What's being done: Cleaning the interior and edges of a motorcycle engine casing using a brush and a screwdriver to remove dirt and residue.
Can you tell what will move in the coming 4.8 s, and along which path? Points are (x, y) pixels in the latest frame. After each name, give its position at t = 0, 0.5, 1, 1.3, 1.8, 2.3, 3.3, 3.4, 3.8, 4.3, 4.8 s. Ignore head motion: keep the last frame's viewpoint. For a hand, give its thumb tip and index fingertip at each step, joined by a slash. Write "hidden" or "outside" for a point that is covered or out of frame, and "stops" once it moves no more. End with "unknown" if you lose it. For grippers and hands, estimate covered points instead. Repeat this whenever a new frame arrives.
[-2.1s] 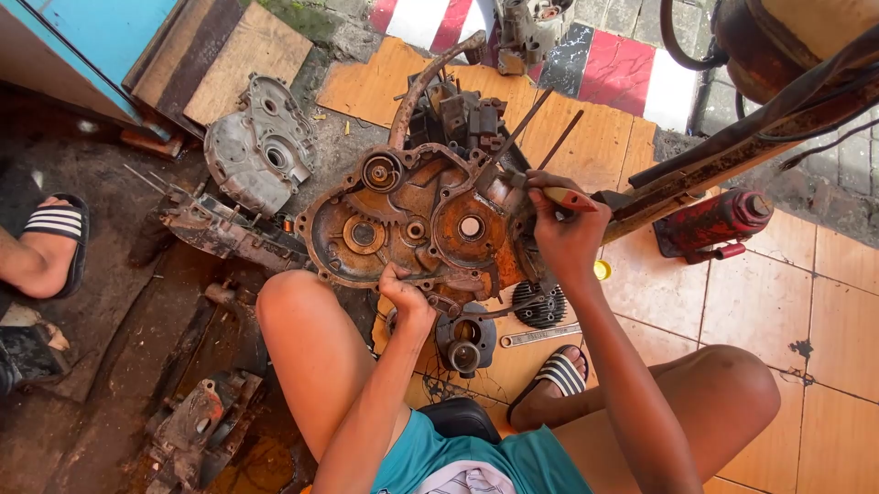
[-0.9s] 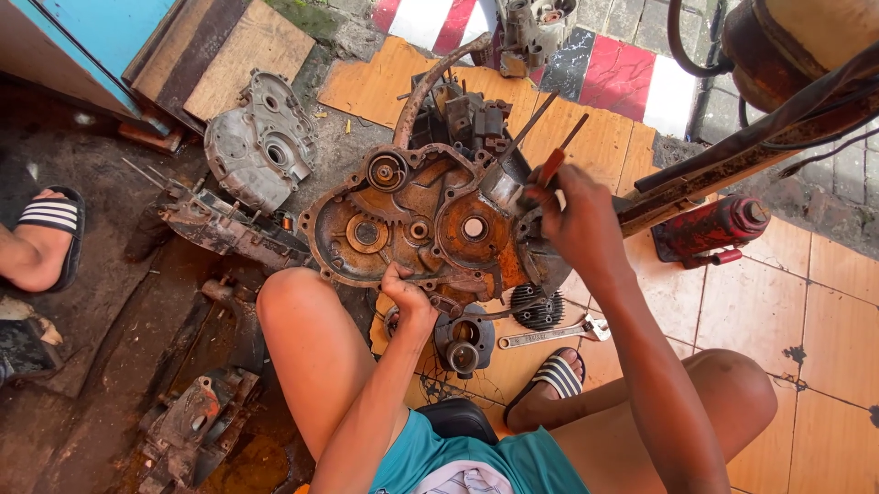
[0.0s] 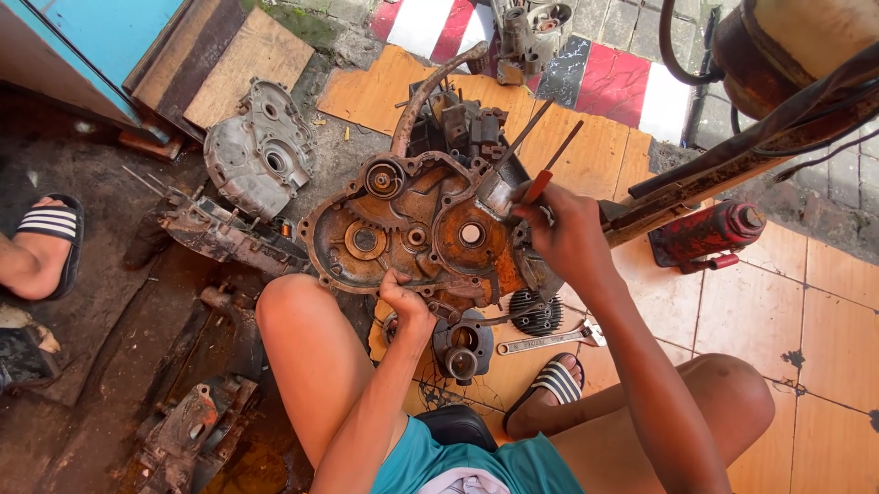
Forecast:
paintbrush with red-tipped wooden handle: (530, 195) (527, 201) (536, 204) (539, 201) (533, 209) (520, 222) (525, 216) (544, 205) (547, 193) (557, 179) (535, 215)
left hand: (406, 277)/(401, 288) (404, 277)/(400, 290) (398, 262)/(400, 282) (401, 271)/(398, 288) (398, 260)/(402, 278) (400, 267)/(403, 284) (402, 266)/(400, 287) (400, 257)/(401, 283) (398, 264)/(403, 279) (403, 271)/(404, 287) (405, 275)/(399, 290)
right hand: (510, 206)/(514, 205) (504, 207)/(505, 208) (509, 200)/(509, 201) (511, 195)/(511, 199) (503, 205)/(504, 208) (491, 215)/(492, 219) (496, 212)/(500, 214) (516, 203)/(517, 206) (526, 183)/(526, 186) (539, 168)/(543, 170) (517, 206)/(518, 203)

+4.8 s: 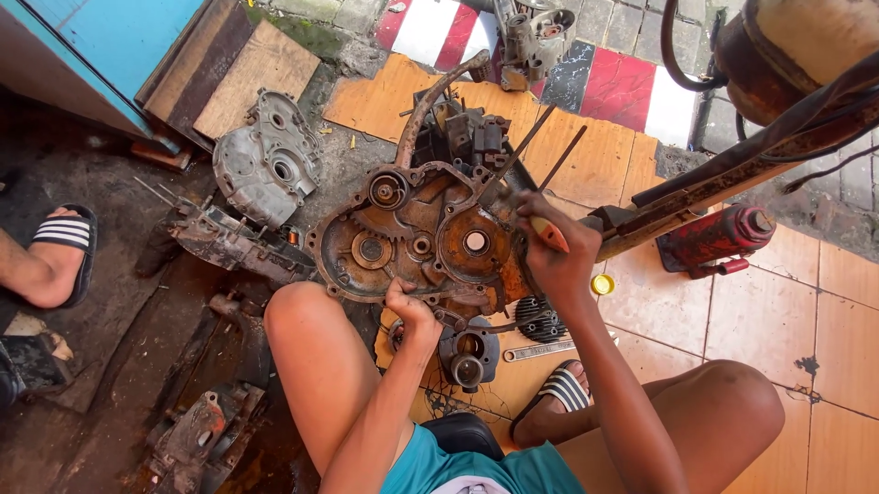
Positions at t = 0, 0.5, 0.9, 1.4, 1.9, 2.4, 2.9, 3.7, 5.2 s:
paintbrush with red-tipped wooden handle: (537, 224) (529, 223) (534, 218) (539, 212) (545, 226) (544, 228) (462, 226) (450, 241) (413, 262)
left hand: (410, 283)/(404, 298) (409, 272)/(407, 288) (406, 270)/(410, 289) (406, 284)/(400, 298) (405, 285)/(398, 298) (410, 284)/(405, 296) (414, 281)/(407, 295) (419, 281)/(414, 295) (430, 258)/(419, 259)
right hand: (519, 214)/(520, 212) (507, 219)/(511, 220) (513, 214)/(514, 216) (521, 211)/(524, 216) (521, 220)/(532, 231) (534, 218)/(529, 235) (441, 216)/(438, 208) (429, 235)/(427, 233) (388, 249)/(377, 254)

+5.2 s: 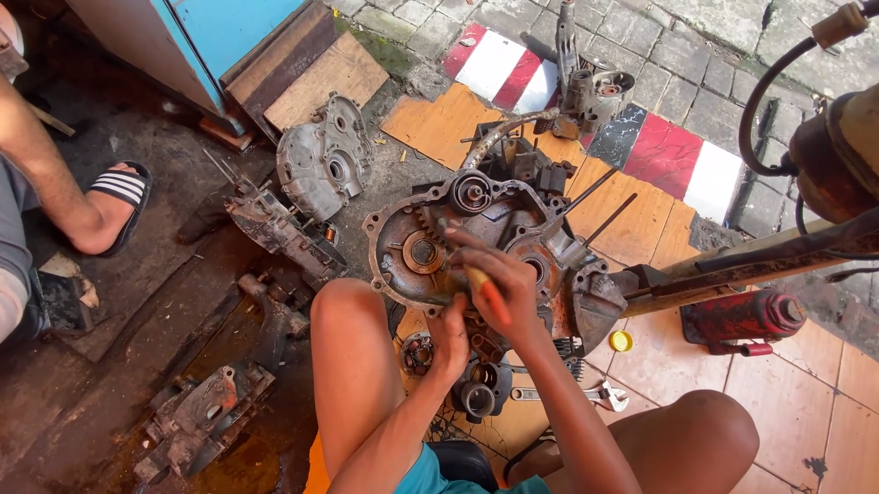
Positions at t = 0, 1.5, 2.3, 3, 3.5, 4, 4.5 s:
engine casing half with gear and kick-start lever: (478, 252) (475, 244) (471, 246) (470, 246) (467, 244) (467, 244) (458, 239)
paintbrush with red-tipped wooden handle: (474, 277) (615, 289) (566, 442) (486, 410) (486, 404) (549, 372) hidden
small round metal cup: (477, 401) (477, 401) (477, 401) (477, 401) (476, 396) (541, 365) (526, 354)
left hand: (474, 278)/(459, 277) (465, 265)/(467, 265) (455, 289)/(456, 298) (461, 288)/(463, 290) (458, 288)/(461, 290) (455, 279)/(457, 281) (440, 271)/(435, 274)
right hand: (452, 260)/(441, 263) (585, 278)/(592, 275) (563, 451)/(557, 441) (476, 404)/(485, 379) (482, 398)/(488, 387) (554, 372)/(559, 368) (522, 356)/(537, 349)

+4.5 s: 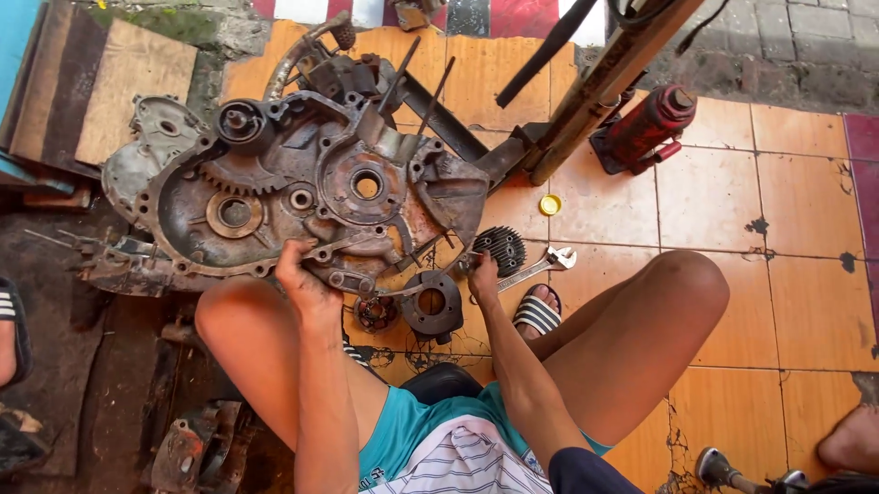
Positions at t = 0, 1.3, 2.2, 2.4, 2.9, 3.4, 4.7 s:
engine casing half with gear and kick-start lever: (309, 196) (311, 199) (263, 242) (227, 279) (172, 314) (242, 294) (274, 274)
small round metal cup: (471, 262) (459, 277) stops
left hand: (307, 237)/(307, 242) (310, 232)/(314, 239) (281, 292)/(285, 297) (273, 331)/(284, 339) (259, 356)/(250, 363) (296, 334)/(238, 325) (293, 261)/(298, 279)
right hand: (471, 265)/(482, 251) (447, 197)/(467, 195) (442, 210)/(450, 204) (391, 214)/(420, 192) (321, 236)/(326, 222) (352, 259)/(367, 259) (330, 381)/(338, 294)

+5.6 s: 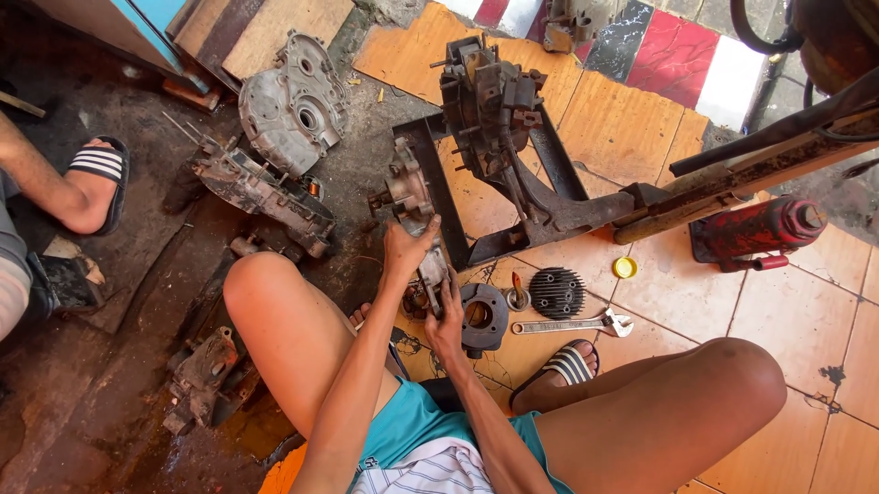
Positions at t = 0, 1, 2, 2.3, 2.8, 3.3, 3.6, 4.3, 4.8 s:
engine casing half with gear and kick-start lever: (415, 226) (416, 228) (416, 239) (425, 243) (436, 258) (426, 264) (445, 270) (450, 284) (448, 286)
left hand: (441, 218)/(401, 225) (381, 215)/(403, 168) (366, 219)/(352, 163) (375, 221)/(353, 167) (372, 250)/(342, 213) (365, 277)/(343, 248) (380, 297)/(364, 288) (401, 308)/(376, 295) (412, 305)/(387, 287)
right hand: (433, 305)/(444, 272) (433, 308)/(447, 275) (485, 302)/(473, 250) (506, 298)/(484, 242) (509, 246)/(463, 224) (463, 203)/(421, 216) (466, 209)/(432, 224) (462, 241)/(438, 250) (460, 252)/(455, 256)

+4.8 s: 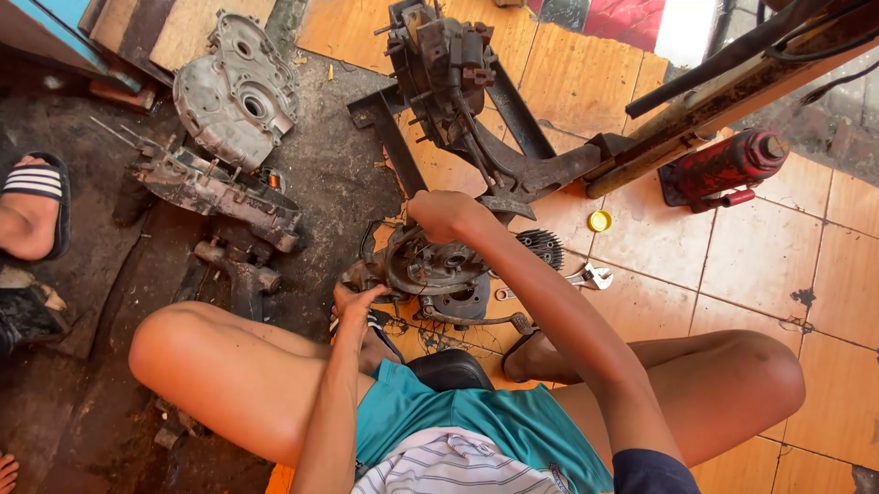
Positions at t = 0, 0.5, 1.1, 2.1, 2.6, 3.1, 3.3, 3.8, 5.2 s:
engine casing half with gear and kick-start lever: (426, 261) (427, 259) (438, 255) (439, 257) (442, 258) (447, 255) stops
left hand: (393, 284)/(365, 270) (388, 283)/(354, 270) (391, 280)/(358, 267) (393, 289)/(374, 285) (373, 268)/(335, 246) (436, 220)/(419, 239) stops
right hand: (432, 224)/(428, 229) (431, 217)/(428, 219) (478, 258)/(510, 248) (493, 248)/(505, 250) (494, 246)/(505, 248) (496, 246)/(502, 247) (532, 272)/(535, 266) (491, 273)/(513, 255) (510, 272)/(512, 276)

